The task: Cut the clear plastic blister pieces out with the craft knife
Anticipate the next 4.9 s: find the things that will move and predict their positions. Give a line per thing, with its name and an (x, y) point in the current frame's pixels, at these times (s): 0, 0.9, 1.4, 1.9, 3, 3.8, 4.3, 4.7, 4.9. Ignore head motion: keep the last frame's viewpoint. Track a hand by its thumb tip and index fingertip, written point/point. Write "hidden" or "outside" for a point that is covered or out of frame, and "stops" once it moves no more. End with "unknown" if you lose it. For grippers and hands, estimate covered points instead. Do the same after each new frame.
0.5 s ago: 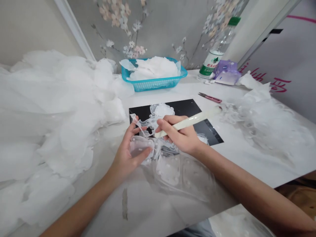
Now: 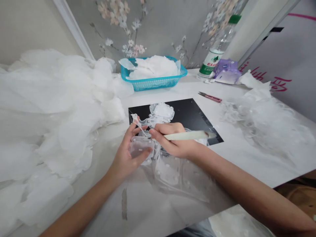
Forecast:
craft knife with cream handle: (180, 136) (194, 122) (182, 155) (163, 149) (192, 117) (171, 141) (154, 153) (163, 162) (161, 165)
translucent white sheet with embossed shapes: (170, 161) (170, 158) (167, 162) (174, 160) (170, 151) (162, 155) (156, 146) (156, 149) (154, 146)
translucent white cutout piece: (142, 149) (141, 146) (142, 149) (139, 145) (161, 116) (161, 112) stops
left hand: (152, 147)/(140, 119) (151, 144)/(131, 117) (151, 149)/(127, 115) unknown
right hand: (151, 132)/(157, 143) (177, 107)/(170, 125) (157, 134)/(149, 136) (139, 150)/(146, 137) (168, 109)/(177, 109) (154, 123)/(168, 122) (144, 140)/(157, 136) (143, 144)/(155, 146) (143, 145)/(154, 146)

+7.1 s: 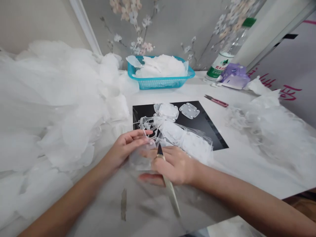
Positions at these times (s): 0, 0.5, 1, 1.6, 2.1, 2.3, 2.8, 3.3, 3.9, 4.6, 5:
craft knife with cream handle: (169, 184) (182, 124) (187, 121) (172, 158) (203, 142) (191, 133) (184, 134) (193, 126) (179, 134) (167, 152) (181, 133)
translucent white sheet with embossed shapes: (170, 142) (170, 154) (168, 154) (171, 137) (166, 154) (166, 154) (168, 152) (166, 152) (169, 155) (159, 151) (164, 136)
translucent white cutout piece: hidden (142, 149) (143, 149) (141, 154) (141, 152) (141, 153) (141, 154) (143, 157) (160, 119) (179, 109) (179, 109)
left hand: (148, 135)/(152, 133) (153, 145)/(147, 128) (152, 148)/(148, 127) (152, 150)/(150, 131) (150, 150)/(148, 128) (150, 152)/(149, 128) (150, 152)/(150, 128) (152, 154)/(150, 126) (151, 139)/(146, 128) (145, 138)/(142, 123) (141, 133)/(139, 136)
right hand: (145, 171)/(157, 171) (155, 129)/(158, 128) (153, 134)/(156, 143) (149, 145)/(148, 148) (158, 139)/(160, 145) (155, 139)/(157, 145) (151, 142)/(154, 147) (160, 130)/(160, 136) (171, 115)/(183, 120) (156, 139)/(168, 133) (163, 121)/(178, 121)

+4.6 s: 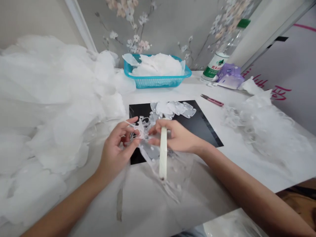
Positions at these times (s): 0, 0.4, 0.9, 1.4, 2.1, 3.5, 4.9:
craft knife with cream handle: (163, 151) (177, 132) (163, 131) (162, 155) (165, 157) (193, 114) (187, 156)
translucent white sheet with embossed shapes: (156, 150) (161, 135) (157, 136) (154, 140) (152, 142) (156, 134) (152, 141)
left hand: (141, 137)/(139, 122) (137, 132)/(135, 136) (145, 135)/(143, 142) (146, 139)/(145, 141) (133, 142)/(136, 141) (123, 130)/(123, 137) (143, 134)/(143, 145)
right hand: (152, 138)/(165, 132) (160, 120)/(174, 120) (155, 124)/(171, 120) (146, 142)/(159, 138) (155, 129)/(155, 132) (183, 102)/(186, 109) (156, 126)/(171, 136)

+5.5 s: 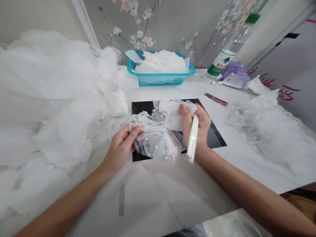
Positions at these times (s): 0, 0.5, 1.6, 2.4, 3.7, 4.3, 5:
craft knife with cream handle: (193, 136) (180, 141) (205, 122) (190, 122) (187, 163) (202, 109) (158, 150)
translucent white sheet with embossed shapes: (158, 135) (155, 134) (159, 136) (155, 136) (159, 133) (162, 131) (152, 122)
translucent white cutout piece: hidden hidden (141, 147) (142, 150) (140, 146) (182, 103) (186, 106)
left hand: (141, 127)/(143, 133) (136, 124)/(133, 121) (153, 141)/(149, 137) (154, 143)/(153, 129) (149, 139)/(146, 124) (141, 127)/(144, 132) (145, 127)/(145, 135)
right hand: (181, 105)/(189, 121) (178, 107)/(193, 125) (170, 112)/(174, 112) (158, 138)/(160, 142) (169, 122)/(163, 120) (189, 97)/(202, 101) (151, 135)/(158, 136)

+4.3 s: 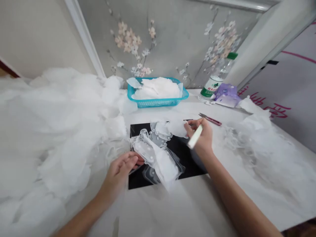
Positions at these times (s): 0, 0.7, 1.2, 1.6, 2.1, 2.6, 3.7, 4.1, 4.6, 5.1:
craft knife with cream handle: (196, 136) (154, 180) (154, 179) (210, 129) (177, 165) (189, 174) (179, 151) (168, 162) (145, 194) (192, 131)
translucent white sheet with embossed shapes: (158, 158) (149, 149) (151, 152) (170, 154) (157, 159) (154, 161) (152, 161) (153, 156) (157, 151) (161, 156)
translucent white cutout piece: hidden hidden hidden hidden hidden (136, 163) (136, 166) (132, 168) (133, 164) (181, 131)
left hand: (138, 156)/(141, 158) (143, 154)/(142, 161) (142, 161)/(143, 168) (140, 158)/(139, 167) (136, 159)/(123, 154) (142, 160)/(144, 154) (143, 164)/(144, 156) (140, 166)/(140, 162) (136, 156)/(138, 152) (149, 168)/(144, 161)
right hand: (184, 124)/(195, 127) (148, 163)/(154, 165) (149, 158)/(146, 158) (208, 115)/(203, 120) (171, 136)/(167, 139) (170, 155)/(159, 141) (149, 158)/(154, 163) (148, 158)/(150, 164) (151, 168)/(150, 164) (187, 125)/(197, 128)

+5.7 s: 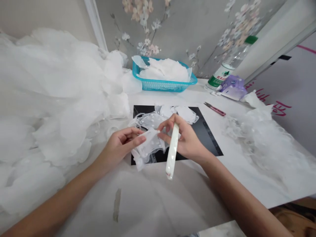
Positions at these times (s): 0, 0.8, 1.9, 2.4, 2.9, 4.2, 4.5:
craft knife with cream handle: (173, 149) (157, 165) (172, 149) (164, 167) (160, 155) (192, 136) (170, 187)
translucent white sheet with embossed shapes: (151, 138) (152, 132) (153, 135) (153, 132) (153, 130) (160, 132) (154, 133)
left hand: (147, 138)/(146, 138) (145, 138)/(145, 142) (142, 132)/(141, 136) (150, 142)/(144, 134) (149, 142)/(144, 131) (136, 140)/(140, 138) (143, 129)/(151, 150)
right hand: (159, 136)/(172, 131) (145, 148)/(149, 140) (163, 129)/(162, 126) (154, 144)/(145, 141) (152, 143)/(146, 139) (180, 112)/(178, 115) (152, 150)/(145, 148)

